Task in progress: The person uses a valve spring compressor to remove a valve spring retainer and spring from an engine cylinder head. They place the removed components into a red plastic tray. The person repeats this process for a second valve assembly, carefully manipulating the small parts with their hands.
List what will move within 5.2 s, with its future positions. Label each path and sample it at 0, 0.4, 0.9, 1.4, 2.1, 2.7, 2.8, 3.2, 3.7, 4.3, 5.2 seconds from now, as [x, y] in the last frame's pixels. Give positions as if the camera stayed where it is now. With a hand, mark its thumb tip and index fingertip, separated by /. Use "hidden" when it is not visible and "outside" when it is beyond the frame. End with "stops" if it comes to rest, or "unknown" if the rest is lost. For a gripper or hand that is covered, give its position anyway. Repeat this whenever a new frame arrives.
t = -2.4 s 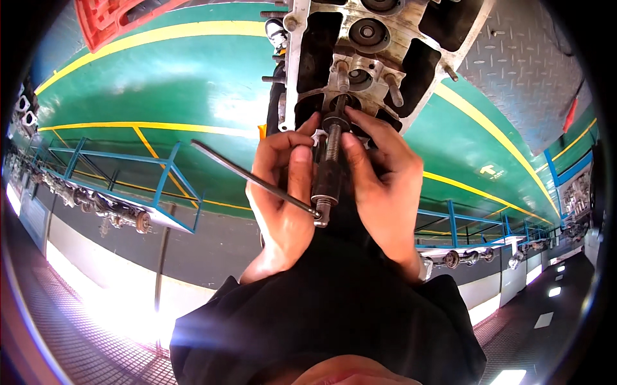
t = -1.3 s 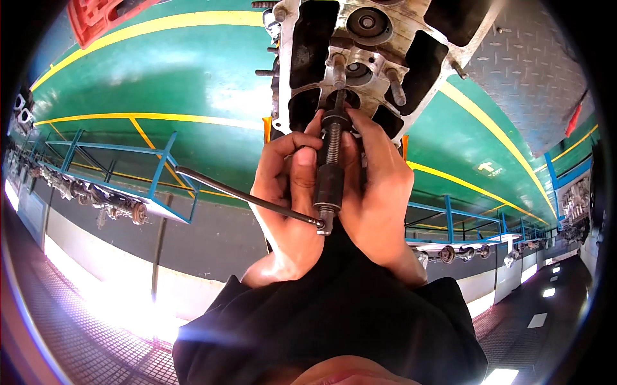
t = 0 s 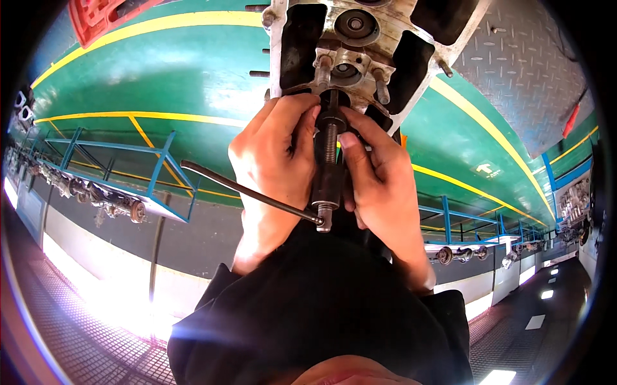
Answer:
valve spring compressor: [328, 185] [321, 184] [320, 184] [317, 174] [312, 181] [325, 177] [331, 178] [326, 182] [326, 179] [307, 188] [288, 180]
left hand: [313, 108]/[310, 98] [315, 106]/[313, 93] [304, 129]/[319, 101] [299, 136]/[321, 103] [301, 127]/[318, 106] [313, 122]/[321, 108] [319, 120]/[323, 107] [325, 121]/[322, 101] [326, 121]/[322, 113] [314, 117]/[315, 105] [314, 94]/[302, 97]
right hand: [346, 142]/[339, 119] [343, 165]/[328, 118] [347, 161]/[329, 115] [345, 153]/[327, 112] [342, 151]/[327, 116] [355, 137]/[332, 112] [358, 136]/[332, 111] [343, 136]/[328, 105] [347, 136]/[328, 109] [333, 141]/[322, 113] [454, 158]/[439, 140]

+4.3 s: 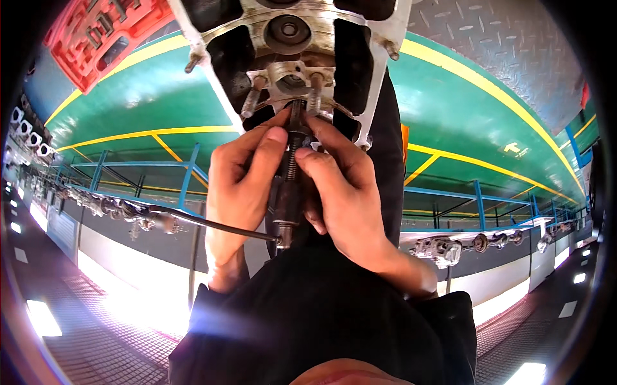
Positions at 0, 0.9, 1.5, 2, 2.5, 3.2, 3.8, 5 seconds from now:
valve spring compressor: [287, 202] [267, 196] [259, 196] [260, 198] [262, 199] [273, 196] [268, 192] [257, 175]
left hand: [282, 132]/[290, 117] [269, 114]/[274, 112] [263, 114]/[271, 112] [264, 123]/[272, 114] [267, 121]/[276, 117] [270, 111]/[285, 112] [238, 136]/[261, 120] [199, 227]/[210, 189]
right hand: [304, 154]/[297, 125] [451, 151]/[432, 132] [452, 139]/[435, 120] [453, 138]/[437, 121] [451, 135]/[435, 117] [432, 129]/[414, 113] [459, 53]/[459, 41] [469, 14]/[460, 3]

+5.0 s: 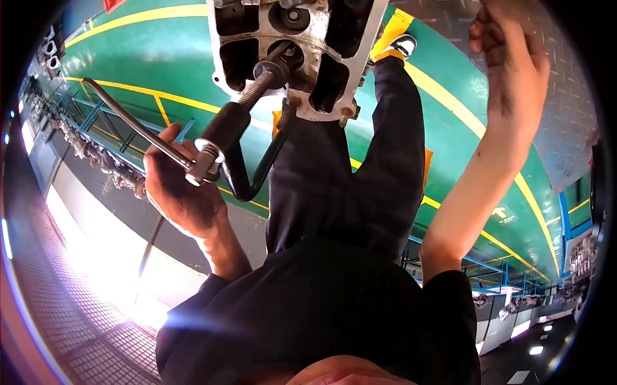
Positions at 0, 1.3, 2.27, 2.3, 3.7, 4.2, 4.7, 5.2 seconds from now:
valve spring compressor: [227, 128] [288, 160] [266, 161] [265, 160] [263, 160] [272, 166] [237, 140] [232, 135]
left hand: [143, 161]/[171, 125] [280, 144]/[248, 87] [296, 140]/[261, 83] [294, 141]/[261, 85] [291, 139]/[264, 89] [255, 163]/[221, 102] [134, 56]/[164, 131] [132, 19]/[165, 122]
right hand: [497, 10]/[490, 3] [335, 108]/[324, 73] [289, 117]/[293, 75] [288, 118]/[292, 76] [289, 123]/[292, 77] [276, 119]/[292, 83] [287, 119]/[275, 86] [284, 109]/[286, 91]

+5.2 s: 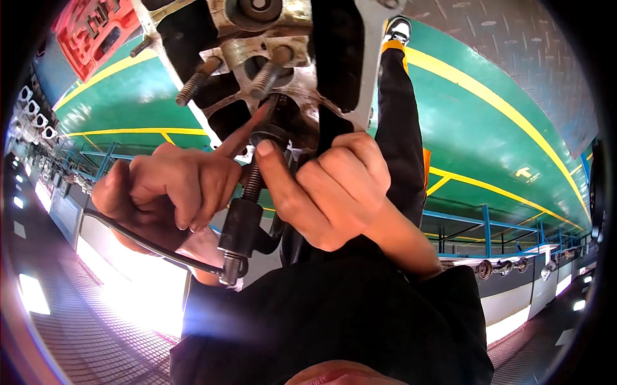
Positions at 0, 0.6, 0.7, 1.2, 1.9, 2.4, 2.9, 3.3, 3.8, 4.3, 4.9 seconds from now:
valve spring compressor: [241, 227] [233, 234] [233, 234] [232, 231] [250, 224] [301, 230] [303, 223] [267, 198] [271, 192] [282, 203] [286, 209]
small metal valve keeper: hidden hidden hidden hidden hidden hidden hidden [444, 176] [436, 181] [363, 190] [354, 157]
left hand: [95, 155]/[175, 228] [84, 140]/[164, 220] [85, 135]/[165, 217] [102, 133]/[158, 217] [139, 229]/[177, 235] [303, 249]/[262, 191] [299, 228]/[262, 184] [275, 220]/[247, 191] [287, 211]/[246, 182] [288, 219]/[247, 184] [293, 224]/[252, 189]
right hand: [284, 172]/[280, 156] [275, 178]/[274, 160] [275, 178]/[274, 160] [275, 175]/[275, 159] [286, 168]/[281, 151] [284, 161]/[301, 140] [461, 236]/[463, 172] [502, 230]/[433, 55] [452, 207]/[412, 125] [371, 219]/[381, 166] [352, 177]/[360, 130]

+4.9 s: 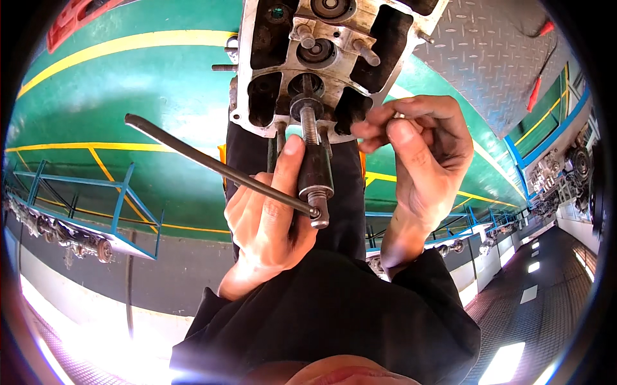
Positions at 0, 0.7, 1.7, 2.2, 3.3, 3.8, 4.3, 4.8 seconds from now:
valve spring compressor: [315, 171] [309, 179] [325, 187] [324, 151] [324, 130] [327, 162] [307, 187] [302, 190]
small metal valve keeper: [398, 116] [369, 132] hidden hidden hidden hidden hidden hidden
left hand: [319, 185]/[280, 155] [317, 174]/[284, 131] [333, 245]/[305, 102] [321, 215]/[312, 93] [307, 142]/[322, 87] [308, 195]/[305, 94] [314, 194]/[275, 102] [310, 160]/[285, 101]
right hand: [403, 125]/[397, 101] [364, 138]/[367, 122] [337, 107]/[337, 92] [344, 95]/[343, 85] [343, 88]/[335, 73] [345, 121]/[323, 97] [340, 155]/[316, 102] [324, 175]/[312, 115]

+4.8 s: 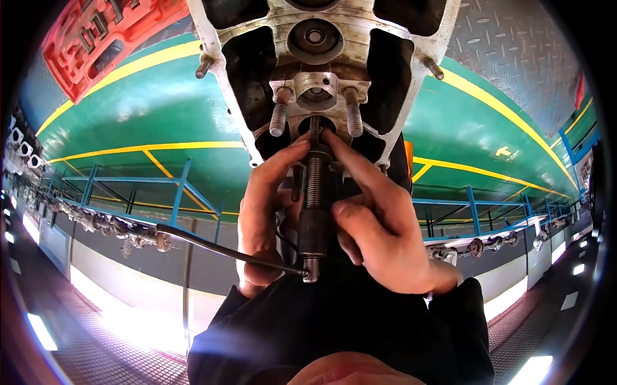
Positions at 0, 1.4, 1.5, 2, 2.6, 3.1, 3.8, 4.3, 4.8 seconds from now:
valve spring compressor: [313, 233] [307, 234] [307, 234] [310, 234] [335, 231] [334, 230] [337, 227] [322, 224] [309, 206]
left hand: [311, 218]/[295, 146] [333, 205]/[304, 117] [331, 202]/[303, 117] [323, 204]/[294, 130] [282, 253]/[295, 179] [280, 246]/[298, 180] [316, 256]/[306, 185] [346, 220]/[300, 156] [332, 207]/[298, 163]
right hand: [338, 215]/[331, 147] [325, 217]/[329, 145] [328, 215]/[328, 142] [335, 204]/[328, 133] [334, 180]/[341, 138] [334, 170]/[348, 129] [342, 177]/[349, 132] [399, 193]/[379, 161] [486, 198]/[466, 171]

